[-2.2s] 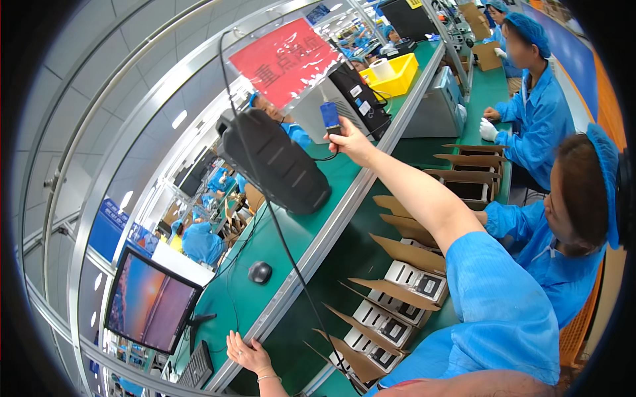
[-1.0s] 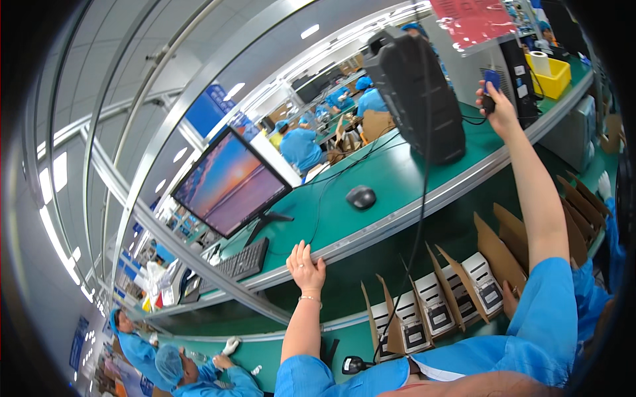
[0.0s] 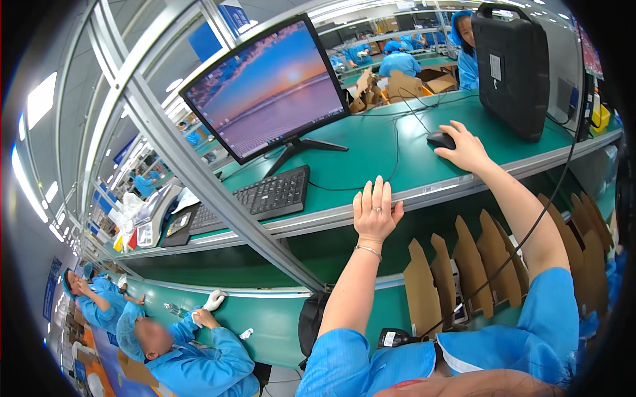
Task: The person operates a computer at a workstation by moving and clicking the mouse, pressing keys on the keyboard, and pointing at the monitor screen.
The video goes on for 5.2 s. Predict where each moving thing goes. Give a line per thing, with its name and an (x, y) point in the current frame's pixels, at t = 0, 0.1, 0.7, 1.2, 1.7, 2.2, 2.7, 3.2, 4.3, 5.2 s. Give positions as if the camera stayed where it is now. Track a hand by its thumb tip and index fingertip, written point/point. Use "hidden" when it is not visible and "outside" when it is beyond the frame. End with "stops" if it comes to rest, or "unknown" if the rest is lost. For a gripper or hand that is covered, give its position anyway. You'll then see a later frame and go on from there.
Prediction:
right hand: (437, 152)/(442, 128) (438, 151)/(440, 129) (440, 157)/(432, 140) (440, 162)/(430, 146) (443, 158)/(435, 144) (445, 159)/(436, 144) (446, 157)/(435, 142) (448, 158)/(437, 142) (463, 115)/(447, 124) (442, 162)/(434, 144)

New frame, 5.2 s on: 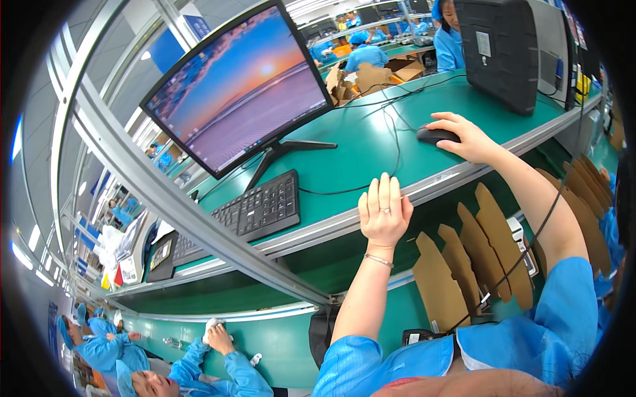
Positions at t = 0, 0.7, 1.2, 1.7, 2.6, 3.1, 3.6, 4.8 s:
black wired mouse: (437, 136) (439, 135) (441, 134) (440, 133) (448, 126) outside outside (487, 117)
right hand: (442, 147)/(430, 129) (445, 146)/(431, 127) (445, 145)/(433, 125) (443, 146)/(431, 125) (457, 138)/(440, 117) outside unknown

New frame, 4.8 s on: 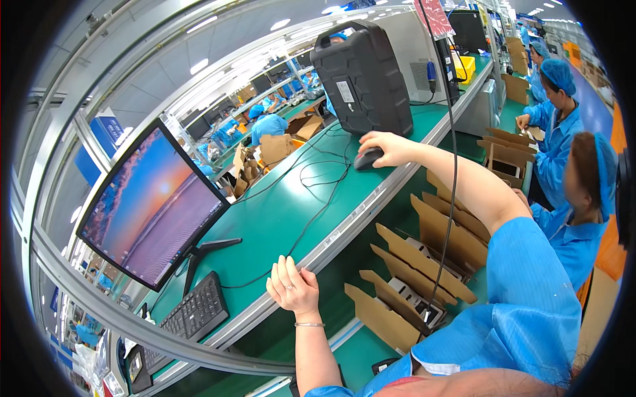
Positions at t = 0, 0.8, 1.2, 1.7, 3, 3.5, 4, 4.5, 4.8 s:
black wired mouse: (369, 158) (370, 159) (370, 160) (370, 160) (370, 160) (364, 164) (360, 166) (347, 161) (356, 148)
thin black USB cable: (330, 197) (321, 170) (309, 163) (308, 166) (313, 218) (280, 197) (269, 185) (266, 197) (238, 161)
left hand: (298, 268)/(286, 258) (298, 272)/(285, 263) (300, 271)/(287, 262) (300, 269)/(288, 260) (300, 199)/(293, 200) (246, 134)/(252, 134) (235, 118)/(240, 116) (271, 164)/(273, 169) (239, 97)/(244, 98)
right hand: (373, 167)/(358, 154) (309, 164)/(312, 166) (284, 119)/(279, 124) (321, 151)/(322, 158) (357, 306)/(351, 302) (364, 175)/(358, 148) (362, 173)/(359, 154) (355, 170)/(355, 154) (354, 168)/(354, 154)

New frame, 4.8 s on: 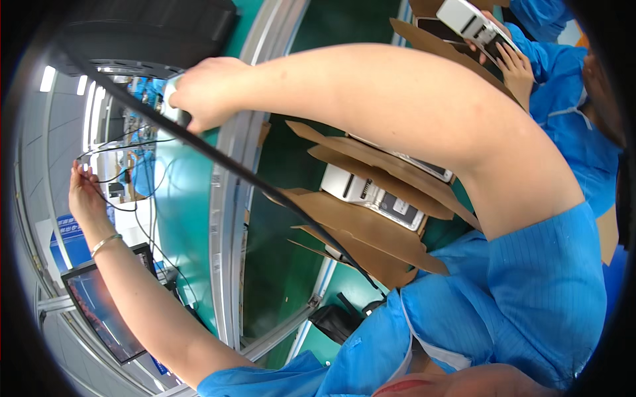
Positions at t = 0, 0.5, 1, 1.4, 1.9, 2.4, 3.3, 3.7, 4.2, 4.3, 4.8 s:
black wired mouse: (181, 111) (195, 133) (194, 135) (197, 129) stops
thin black USB cable: (124, 203) (112, 185) (128, 192) (78, 190) (91, 233) (138, 266) (227, 2) outside outside (293, 7) (162, 67)
left hand: (72, 169)/(78, 160) (52, 215)/(53, 201) (87, 183)/(92, 177) unknown
right hand: (192, 142)/(187, 115) (209, 145)/(189, 116) (209, 146)/(191, 115) (214, 139)/(196, 111) (175, 129)/(166, 111) (159, 174)/(162, 163) outside outside outside outside outside

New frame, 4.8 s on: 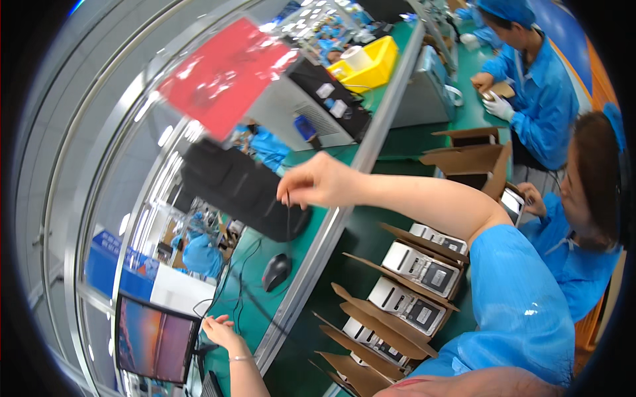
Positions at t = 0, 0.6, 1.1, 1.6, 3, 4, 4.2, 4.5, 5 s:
black wired mouse: (276, 272) (276, 272) (276, 272) (277, 273) (254, 256) (207, 279) (142, 264) (182, 297) (213, 320)
thin black USB cable: (283, 268) (238, 275) (233, 287) (228, 280) (212, 313) (212, 313) (220, 309) (213, 299) (205, 310)
left hand: (206, 317)/(212, 315) (235, 309)/(227, 300) (239, 301)/(235, 292) (205, 263)/(200, 250) (254, 351)/(244, 341) (234, 343)/(210, 333) (247, 316)/(238, 306) (202, 304)/(208, 303) (196, 327)/(219, 329)
right hand: (292, 201)/(283, 199) (238, 228)/(235, 226) (262, 260)/(264, 247) (287, 277)/(275, 259) (256, 259)/(252, 235) (216, 277)/(210, 262) (150, 251)/(147, 225) (197, 289)/(195, 273) (213, 328)/(217, 313)

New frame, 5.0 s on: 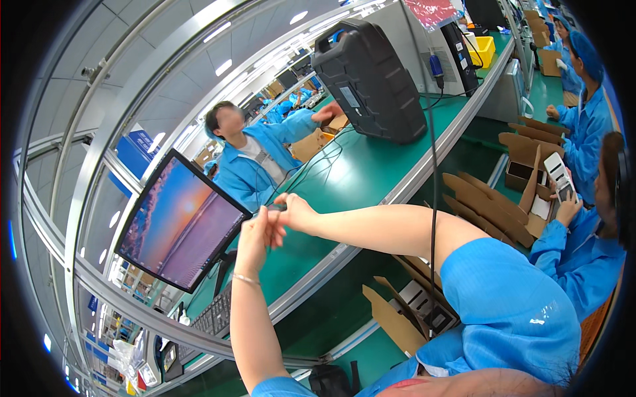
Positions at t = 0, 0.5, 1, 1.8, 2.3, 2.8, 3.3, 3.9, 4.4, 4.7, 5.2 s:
black wired mouse: (275, 210) (257, 221) (266, 229) (361, 165) (336, 207) (335, 207) (333, 208) (335, 208) (338, 202) stops
thin black USB cable: (298, 179) (272, 205) stops
left hand: (263, 206)/(284, 219) (260, 215)/(263, 205) (264, 227)/(271, 208) (276, 247)/(266, 248) (316, 252)/(308, 246) (315, 255)/(307, 250) (311, 256)/(306, 250) (315, 256)/(309, 249) stops
right hand: (267, 222)/(275, 210) (265, 236)/(257, 194) (320, 218)/(303, 192) (366, 184)/(349, 152) (339, 221)/(323, 192) (341, 223)/(325, 199) (337, 221)/(323, 201) (339, 219)/(325, 202) (342, 215)/(328, 196) (345, 213)/(331, 200) (348, 216)/(332, 208)

